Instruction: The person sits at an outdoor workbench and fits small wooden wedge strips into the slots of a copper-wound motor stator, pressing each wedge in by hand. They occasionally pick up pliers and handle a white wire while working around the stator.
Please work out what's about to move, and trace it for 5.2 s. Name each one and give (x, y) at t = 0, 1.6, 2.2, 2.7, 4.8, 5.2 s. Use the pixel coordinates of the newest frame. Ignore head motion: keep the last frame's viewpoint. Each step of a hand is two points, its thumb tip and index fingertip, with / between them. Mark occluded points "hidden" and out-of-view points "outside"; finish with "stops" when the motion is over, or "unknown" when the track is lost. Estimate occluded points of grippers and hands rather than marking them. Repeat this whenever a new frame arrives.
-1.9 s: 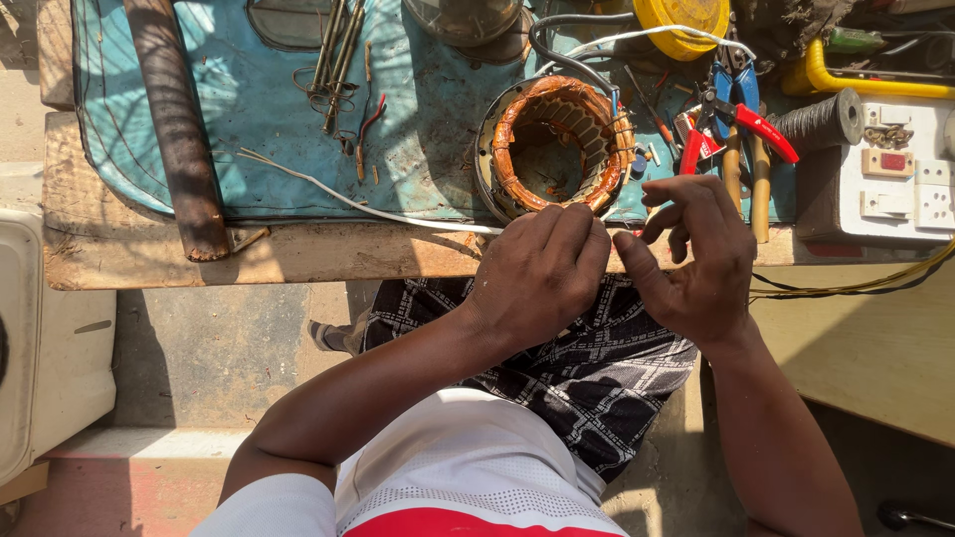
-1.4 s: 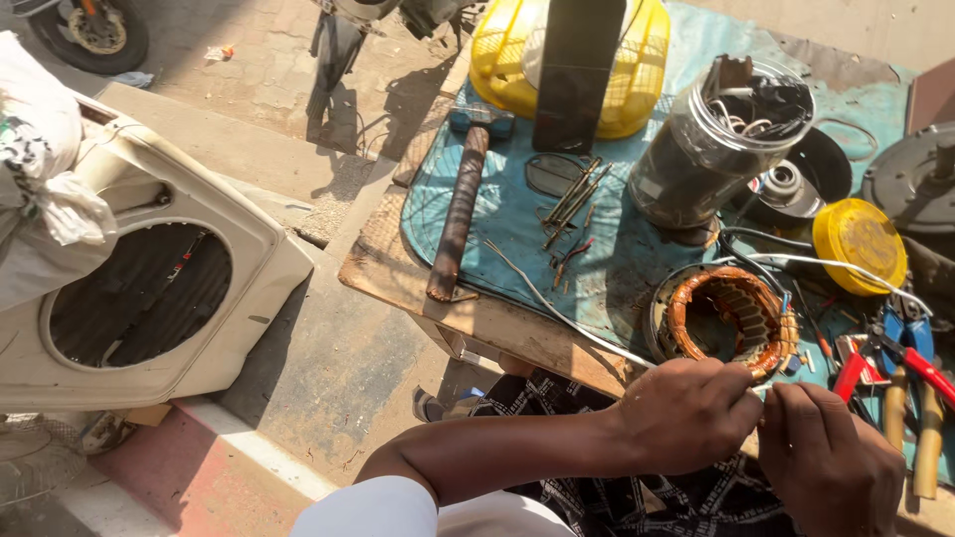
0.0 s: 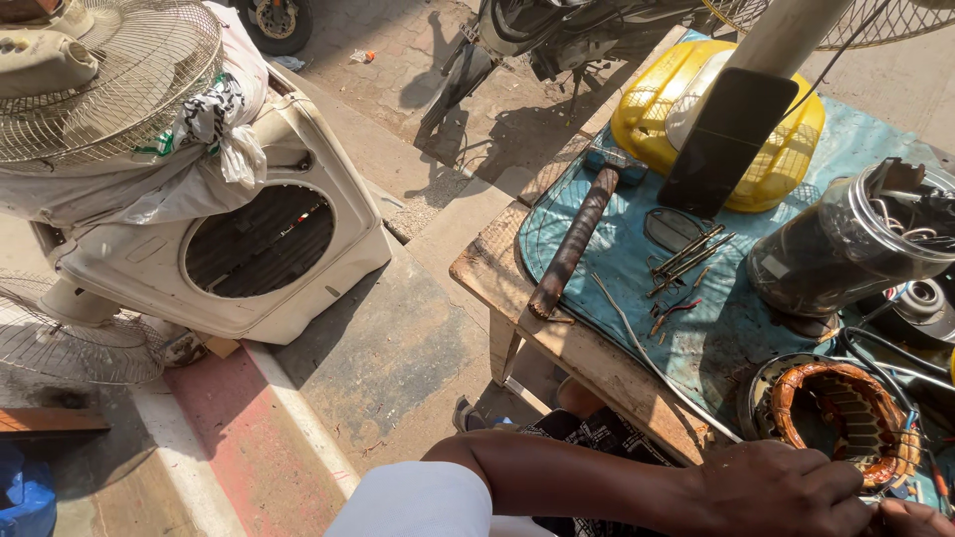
white wire with stripped ends: (671, 388) (674, 379) (677, 387) (673, 389) (681, 392) (652, 398)
left hand: (834, 527)/(845, 506) (861, 511)/(850, 485) (850, 525)/(855, 504) (846, 530)/(822, 508) (855, 526)/(854, 507) outside/(804, 527)
right hand: (842, 470)/(862, 460) (848, 447)/(868, 445) (860, 455)/(882, 454) (898, 473)/(898, 474) (893, 493)/(894, 501) outside

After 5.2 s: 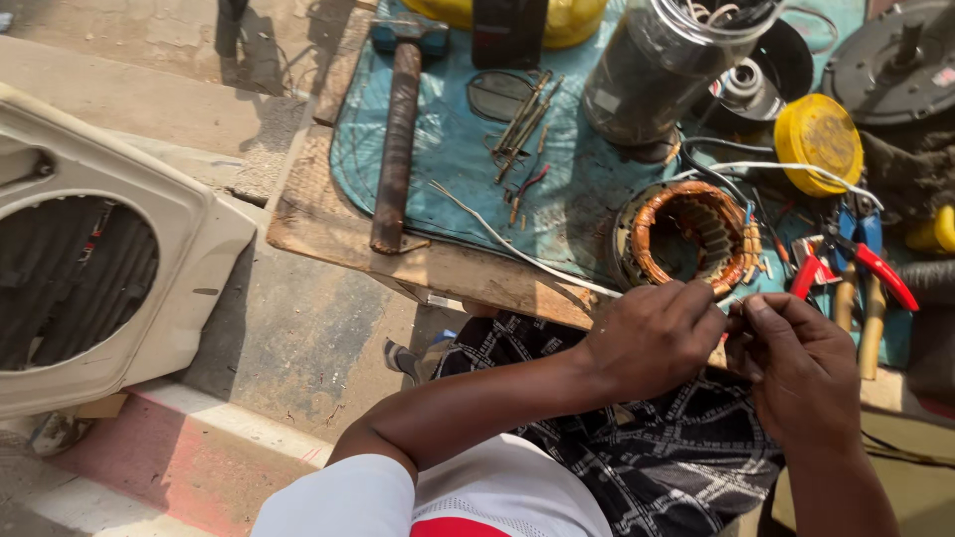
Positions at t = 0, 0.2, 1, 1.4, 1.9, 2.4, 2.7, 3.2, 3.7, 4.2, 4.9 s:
red-handled wire cutter pliers: (842, 260) (842, 260) (842, 260) (842, 260) (842, 260) (842, 260) (842, 260) (842, 260) (842, 260) (880, 280) (725, 374)
white wire with stripped ends: (548, 270) (533, 272) (529, 271) (527, 273) (528, 271) (528, 271) (527, 270) (525, 271) (522, 268) (520, 265) (521, 274)
left hand: (702, 331)/(694, 326) (691, 339)/(687, 330) (694, 340)/(690, 332) (694, 342)/(690, 332) (693, 339)/(691, 330) (694, 341)/(690, 331) (693, 339)/(690, 328) (692, 337)/(686, 329) (687, 331)/(680, 329) (690, 331)/(678, 331) (694, 355)/(695, 336)
right hand: (763, 306)/(747, 310) (758, 317)/(768, 311) (738, 318)/(751, 319) (757, 320)/(742, 324) (743, 319)/(748, 308) (745, 310)/(736, 321) (757, 327)/(775, 313) (730, 312)/(743, 312) (777, 315)/(878, 261) (842, 306)/(887, 270) (694, 383)/(725, 345)

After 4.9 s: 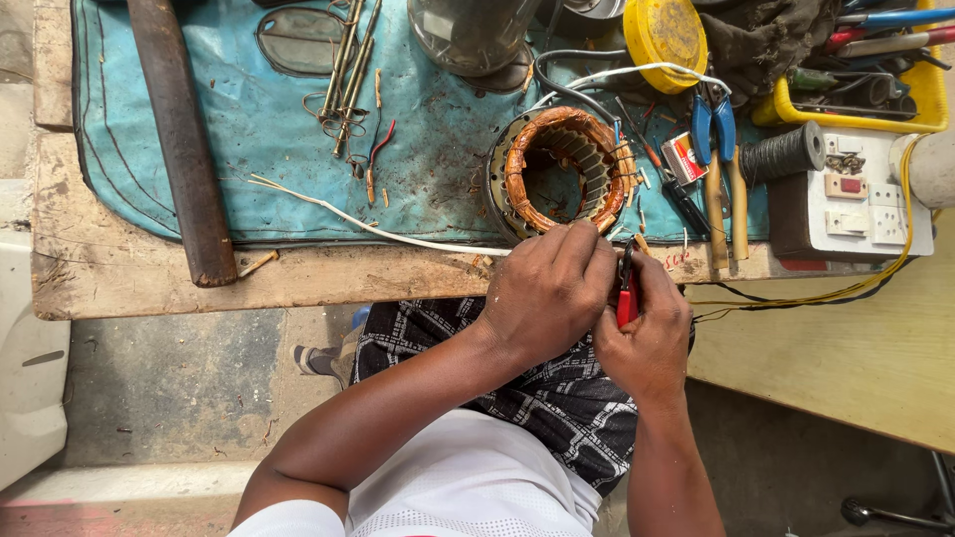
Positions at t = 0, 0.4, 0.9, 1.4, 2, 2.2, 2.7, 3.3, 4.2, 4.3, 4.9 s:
red-handled wire cutter pliers: (627, 291) (630, 287) (626, 284) (666, 244) (692, 144) stops
white wire with stripped ends: (409, 242) (408, 242) (408, 242) (407, 239) (404, 238) (402, 236) (391, 232) stops
left hand: (596, 274)/(593, 257) (599, 275)/(595, 257) (598, 276)/(592, 259) (593, 269)/(588, 251) (582, 258)/(575, 246) (580, 253)/(568, 249) (561, 244)/(553, 237) (565, 234)/(552, 225) (547, 236)/(551, 214) stops
right hand: (603, 296)/(621, 253) (611, 288)/(621, 263) (609, 286)/(615, 272) (636, 247)/(646, 227) (606, 237)/(604, 212) (599, 231)/(597, 207) (579, 214)/(576, 201) (565, 210)/(578, 199) (578, 208)/(579, 193) (574, 206)/(573, 194) (562, 221)/(563, 198)

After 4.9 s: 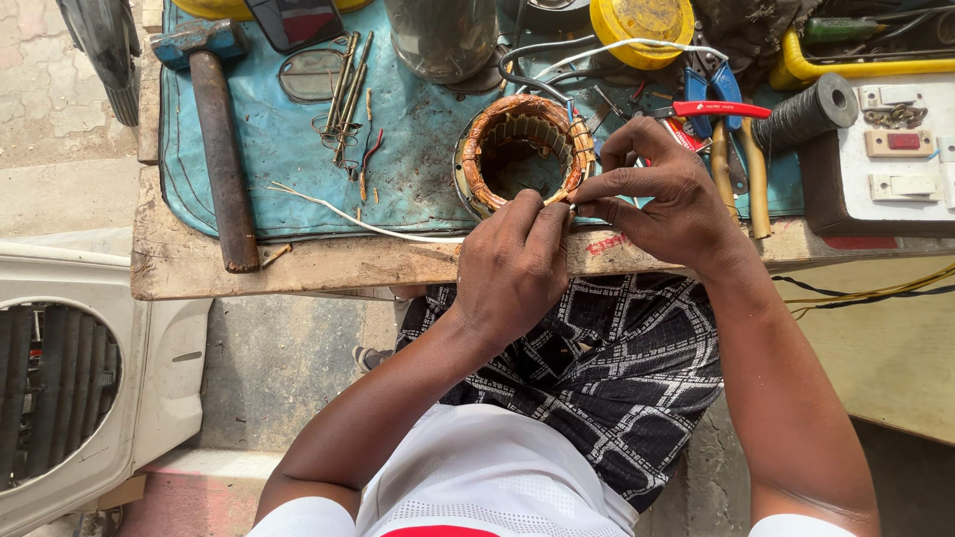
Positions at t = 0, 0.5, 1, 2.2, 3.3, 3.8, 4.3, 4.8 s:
left hand: (558, 232)/(560, 209) (551, 230)/(554, 210) (549, 238)/(558, 199) (540, 229)/(553, 210) (541, 223)/(551, 210) (554, 220)/(553, 197) (536, 223)/(545, 203) (535, 230)/(548, 202)
right hand: (582, 217)/(576, 192) (576, 215)/(572, 193) (572, 219)/(573, 194) (568, 219)/(569, 198) (567, 219)/(567, 196) (564, 216)/(566, 194) stops

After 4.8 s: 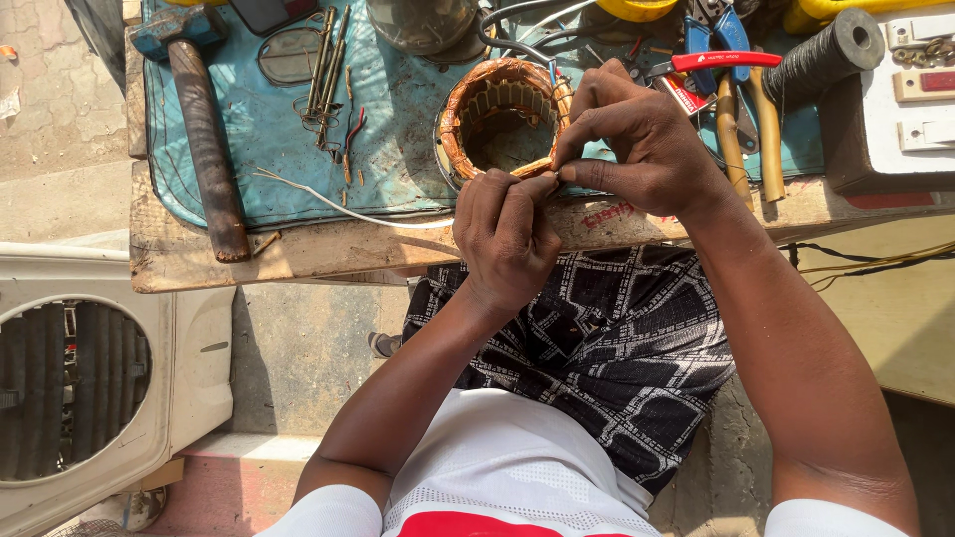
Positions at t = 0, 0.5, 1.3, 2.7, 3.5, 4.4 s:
white wire with stripped ends: (389, 224) (386, 225) (383, 225) (464, 193) (398, 221) (399, 222)
left hand: (535, 206)/(547, 176) (526, 204)/(543, 177) (522, 214)/(536, 182) (598, 184)/(584, 141) (549, 196)/(550, 169) (546, 190)/(549, 167)
right hand: (558, 187)/(561, 166) (553, 185)/(556, 168) (546, 184)/(548, 171) (612, 125)/(603, 113) (571, 180)/(565, 160) (567, 180)/(569, 159)

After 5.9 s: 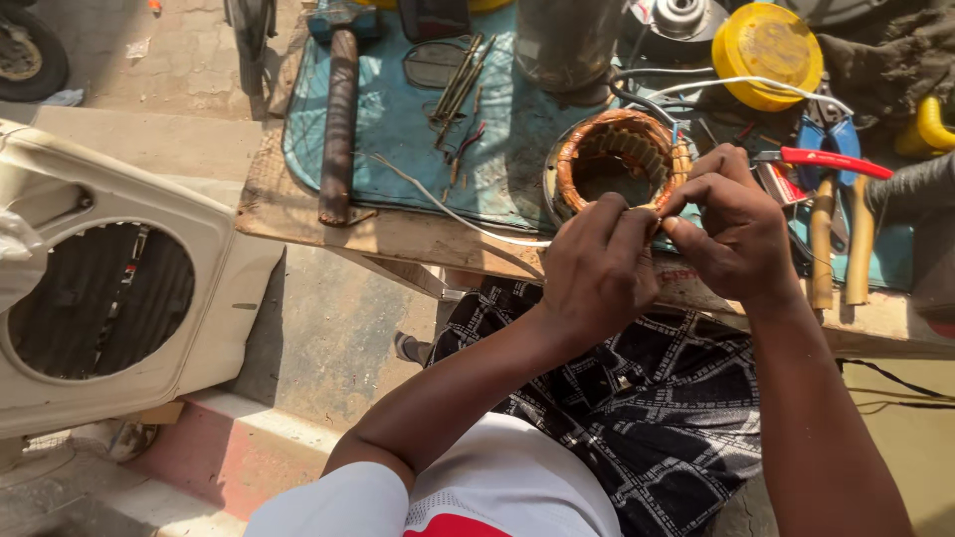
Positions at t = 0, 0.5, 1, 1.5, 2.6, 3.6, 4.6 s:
white wire with stripped ends: (491, 234) (470, 241) (468, 238) (466, 234) (530, 213) (539, 218) (484, 257)
left hand: (644, 243)/(649, 219) (624, 249)/(637, 220) (623, 255)/(639, 216) (613, 252)/(630, 216) (667, 236)/(666, 211) (682, 241)/(685, 205) (628, 285)/(639, 239)
right hand: (665, 228)/(669, 211) (654, 233)/(655, 217) (646, 240)/(652, 218) (651, 235)/(657, 209) (701, 182)/(700, 165) (714, 225)/(716, 222) (657, 252)/(665, 249)

